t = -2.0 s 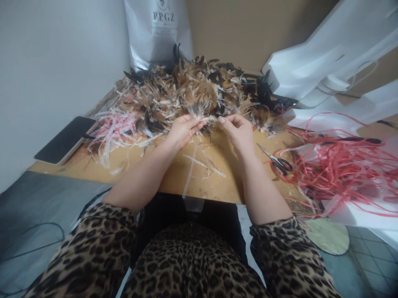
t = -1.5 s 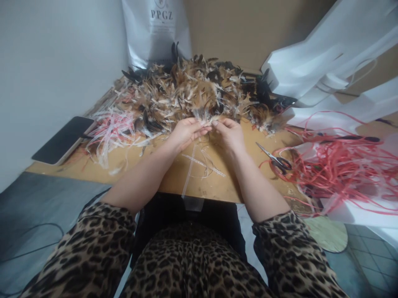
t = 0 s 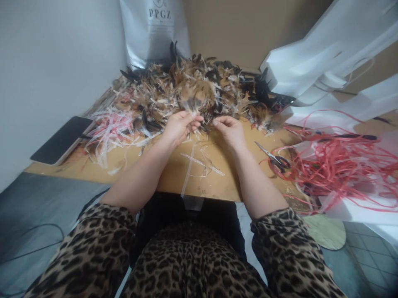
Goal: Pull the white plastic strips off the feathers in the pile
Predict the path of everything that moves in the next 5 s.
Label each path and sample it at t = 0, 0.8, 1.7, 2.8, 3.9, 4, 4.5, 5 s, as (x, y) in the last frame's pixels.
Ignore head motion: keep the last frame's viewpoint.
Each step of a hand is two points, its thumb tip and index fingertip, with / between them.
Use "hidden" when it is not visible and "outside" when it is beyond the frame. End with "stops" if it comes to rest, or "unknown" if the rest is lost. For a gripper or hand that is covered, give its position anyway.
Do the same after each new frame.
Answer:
bunch of brown feathers: (195, 99) (195, 102) (201, 110) (204, 111) (194, 98) (194, 99) (196, 106) (198, 106)
left hand: (199, 113)/(200, 116) (200, 115)/(200, 116) (205, 126)/(207, 126) (207, 126)/(208, 129) (194, 110)/(193, 114) (194, 111)/(194, 115) (200, 119)/(200, 120) (202, 122)/(203, 123)
right hand: (212, 123)/(213, 123) (223, 120)/(226, 123) (220, 122)/(224, 123) (208, 122)/(214, 127) (210, 129)/(208, 129) (208, 131)/(207, 131) (219, 125)/(216, 124) (218, 120)/(217, 119)

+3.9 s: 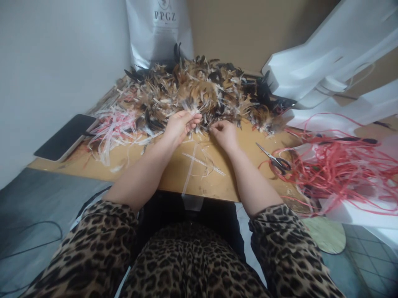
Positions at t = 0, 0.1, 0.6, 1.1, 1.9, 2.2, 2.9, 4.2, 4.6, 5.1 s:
bunch of brown feathers: (197, 99) (197, 99) (199, 106) (201, 106) (205, 111) (206, 112) (193, 95) (198, 104) stops
left hand: (197, 110)/(196, 114) (197, 111)/(196, 115) (203, 119)/(202, 120) (204, 122)/(205, 123) (207, 124)/(208, 127) (209, 126)/(209, 129) (196, 107)/(193, 113) (201, 119)/(202, 120) (202, 121)/(203, 122) (204, 121)/(204, 123)
right hand: (211, 129)/(210, 130) (210, 131)/(209, 131) (221, 126)/(218, 125) (220, 121)/(219, 119) (212, 120)/(217, 126) (210, 122)/(215, 126) (212, 124)/(212, 125) (207, 116)/(210, 117) (203, 118)/(206, 118) (203, 117)/(206, 119)

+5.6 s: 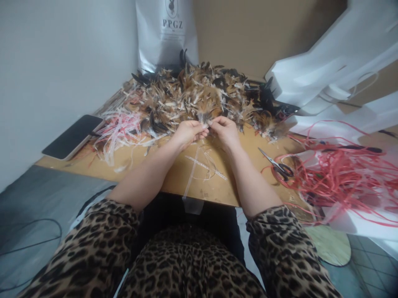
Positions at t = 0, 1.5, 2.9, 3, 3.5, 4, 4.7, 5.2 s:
bunch of brown feathers: (205, 108) (195, 98) (204, 107) stops
left hand: (209, 126)/(207, 129) (200, 109)/(196, 115) (208, 123)/(208, 124) (208, 124)/(208, 125) (206, 125)/(206, 126) (206, 122)/(204, 124) (205, 123)/(205, 125) (209, 126)/(210, 130)
right hand: (208, 121)/(211, 125) (203, 134)/(204, 135) (212, 123)/(215, 123) (212, 122)/(215, 123) (207, 124)/(210, 124) (209, 121)/(214, 125) (206, 122)/(212, 124) (209, 124)/(215, 124)

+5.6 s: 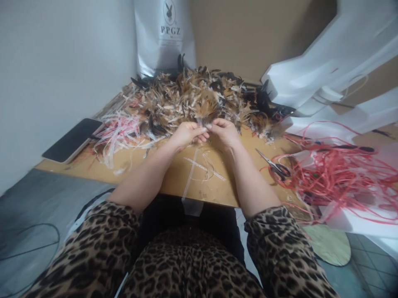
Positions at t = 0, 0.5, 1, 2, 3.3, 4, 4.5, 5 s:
left hand: (209, 129)/(207, 134) (210, 130)/(208, 135) (211, 129)/(208, 136) (208, 130)/(208, 134) (211, 127)/(209, 133) (207, 122)/(205, 130) (203, 118)/(202, 124) (205, 119)/(201, 126)

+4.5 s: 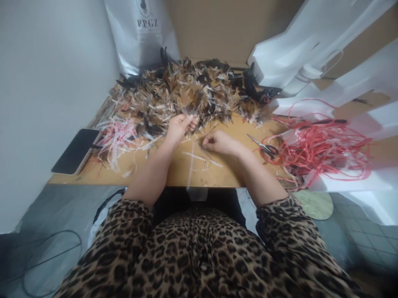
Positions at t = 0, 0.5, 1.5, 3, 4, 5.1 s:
bunch of brown feathers: (192, 102) (191, 101) (190, 101) (190, 101) (192, 100) (199, 110)
thin tan string: (205, 156) (200, 153) (199, 148) (205, 140) (205, 126) (204, 130)
white plastic strip: (192, 165) (192, 165) (192, 165) (194, 148) (201, 138) (201, 138)
left hand: (194, 114)/(194, 119) (196, 115)/(194, 122) (194, 114)/(194, 119) (194, 115)/(196, 118) (194, 115)/(195, 118) (203, 123)/(203, 127)
right hand: (206, 147)/(204, 149) (200, 156)/(200, 159) (199, 146)/(199, 146) (213, 125)/(218, 124) (215, 115)/(216, 117) (205, 130)/(207, 132)

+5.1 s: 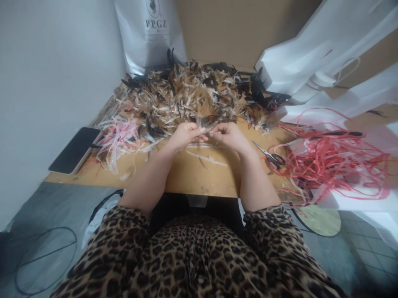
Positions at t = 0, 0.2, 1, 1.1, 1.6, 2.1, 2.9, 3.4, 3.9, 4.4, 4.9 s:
bunch of brown feathers: (204, 114) (204, 115) (204, 116) (201, 109) (197, 107) (205, 115) (222, 139) (206, 116) (213, 133) (205, 112) (205, 121)
thin tan string: (208, 136) (208, 136) (208, 135) (208, 131) (212, 126) (209, 134) hidden hidden hidden hidden hidden
left hand: (208, 128)/(206, 132) (208, 130)/(207, 133) (207, 133)/(205, 136) (204, 128)/(202, 130) (201, 123)/(200, 126) (205, 131)/(202, 137) (212, 139)/(210, 143) (202, 125)/(201, 130) (208, 143)/(207, 149) (202, 125)/(203, 131) (202, 139)/(202, 144)
right hand: (209, 135)/(211, 137) (208, 135)/(210, 138) (211, 131)/(211, 133) (211, 131)/(211, 134) (220, 127)/(220, 129) (209, 131)/(212, 134) (212, 131)/(216, 133) (205, 132)/(205, 138) (212, 135)/(212, 138) (203, 127)/(208, 131) (209, 136)/(207, 140)

